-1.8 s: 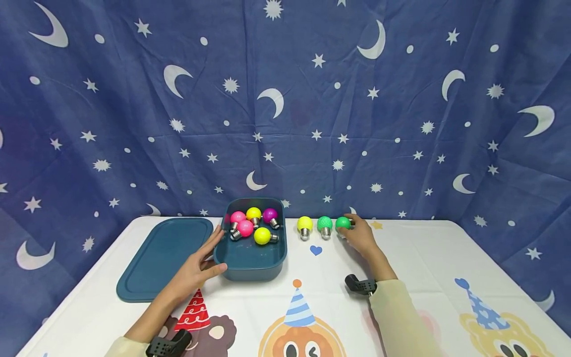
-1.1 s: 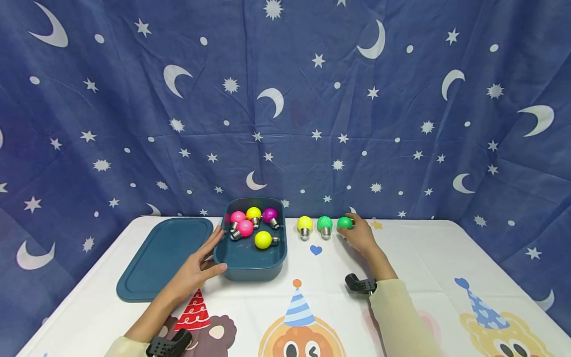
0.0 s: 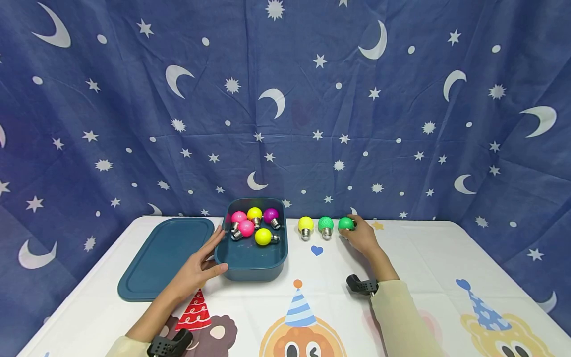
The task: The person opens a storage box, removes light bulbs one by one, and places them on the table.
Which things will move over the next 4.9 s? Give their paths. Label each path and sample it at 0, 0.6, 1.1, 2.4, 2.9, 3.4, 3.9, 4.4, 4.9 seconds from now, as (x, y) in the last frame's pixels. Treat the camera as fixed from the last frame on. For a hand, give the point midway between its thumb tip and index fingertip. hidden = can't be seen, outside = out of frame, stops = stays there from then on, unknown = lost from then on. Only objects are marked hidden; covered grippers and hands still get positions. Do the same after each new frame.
green light bulb: (346, 226) (348, 226) (350, 224) (352, 224) (351, 225) (351, 224) (351, 224) (353, 223) (358, 224)
right hand: (345, 222) (347, 222) (349, 222) (350, 221) (348, 223) (347, 223) (347, 221) (350, 217) (355, 216)

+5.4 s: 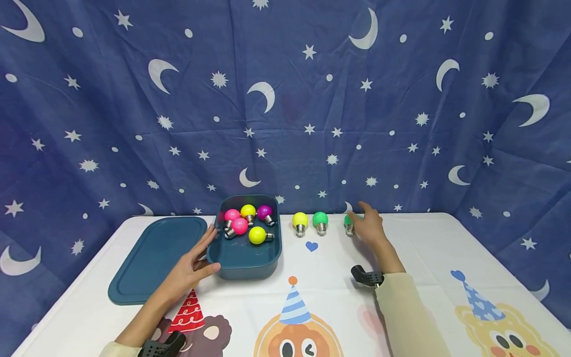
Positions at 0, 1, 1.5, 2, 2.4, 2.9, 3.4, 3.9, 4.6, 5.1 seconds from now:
yellow light bulb: (260, 235) (260, 235) (253, 237) (253, 241) (253, 230) (297, 206) (356, 199) (376, 214) (372, 224) (371, 223)
right hand: (355, 206) (257, 222) (247, 236) (252, 242) (246, 231) (292, 204) (353, 198) (374, 211) (370, 219) (370, 219)

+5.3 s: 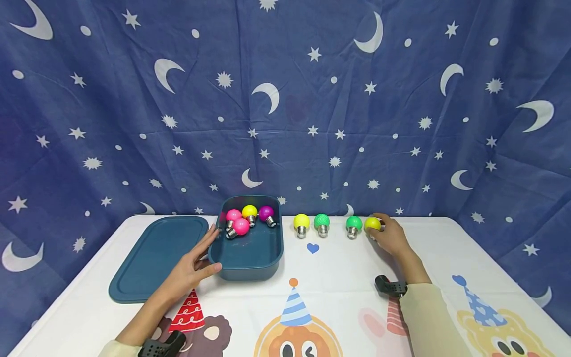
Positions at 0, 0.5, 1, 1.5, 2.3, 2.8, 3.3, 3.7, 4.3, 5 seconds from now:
pink light bulb: (240, 227) (240, 227) (240, 227) (240, 227) (239, 227) (237, 230) (239, 236) (239, 238) (251, 226) (299, 241)
right hand: (372, 222) (375, 214) (372, 201) (307, 194) (237, 226) (235, 229) (234, 235) (236, 236) (248, 225) (297, 239)

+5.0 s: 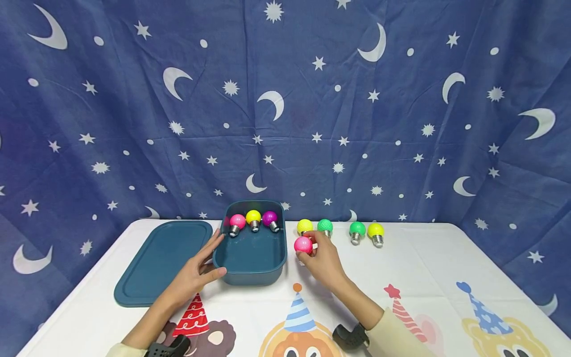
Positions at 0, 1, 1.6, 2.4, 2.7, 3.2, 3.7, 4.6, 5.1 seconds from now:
purple light bulb: (270, 220) (270, 220) (270, 220) (270, 220) (270, 220) (267, 216) (266, 216) (266, 232) (262, 239)
right hand: (301, 243) (304, 250) (304, 250) (290, 221) (270, 215) (260, 210) (261, 210) (261, 227) (259, 237)

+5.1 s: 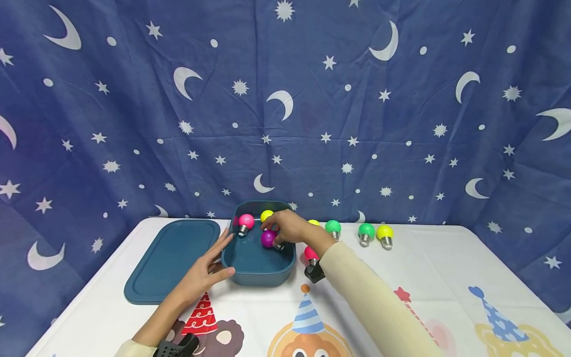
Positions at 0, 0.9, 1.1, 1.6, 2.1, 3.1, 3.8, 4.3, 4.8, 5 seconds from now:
purple light bulb: (269, 239) (268, 235) (281, 228) (331, 229) (340, 251) (340, 254) (338, 254) (334, 255) stops
right hand: (266, 237) (266, 236) (281, 230) (327, 230) (337, 247) (336, 250) (337, 248) (335, 249) (338, 243) (336, 235)

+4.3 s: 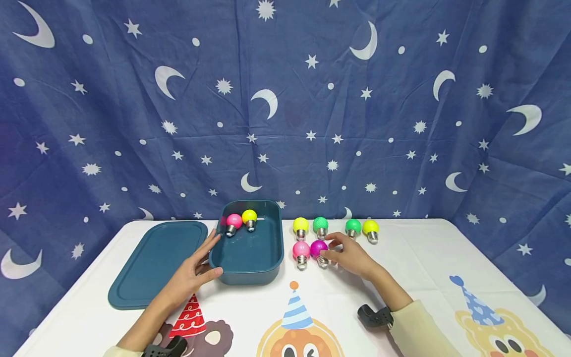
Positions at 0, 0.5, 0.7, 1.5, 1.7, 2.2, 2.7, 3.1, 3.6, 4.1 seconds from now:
yellow light bulb: (250, 218) (250, 218) (250, 218) (250, 218) (250, 218) (248, 217) (247, 218) (248, 220) (246, 229) (240, 236)
right hand: (322, 246) (325, 239) (323, 232) (262, 216) (253, 219) (244, 219) (240, 220) (241, 221) (239, 227) (235, 232)

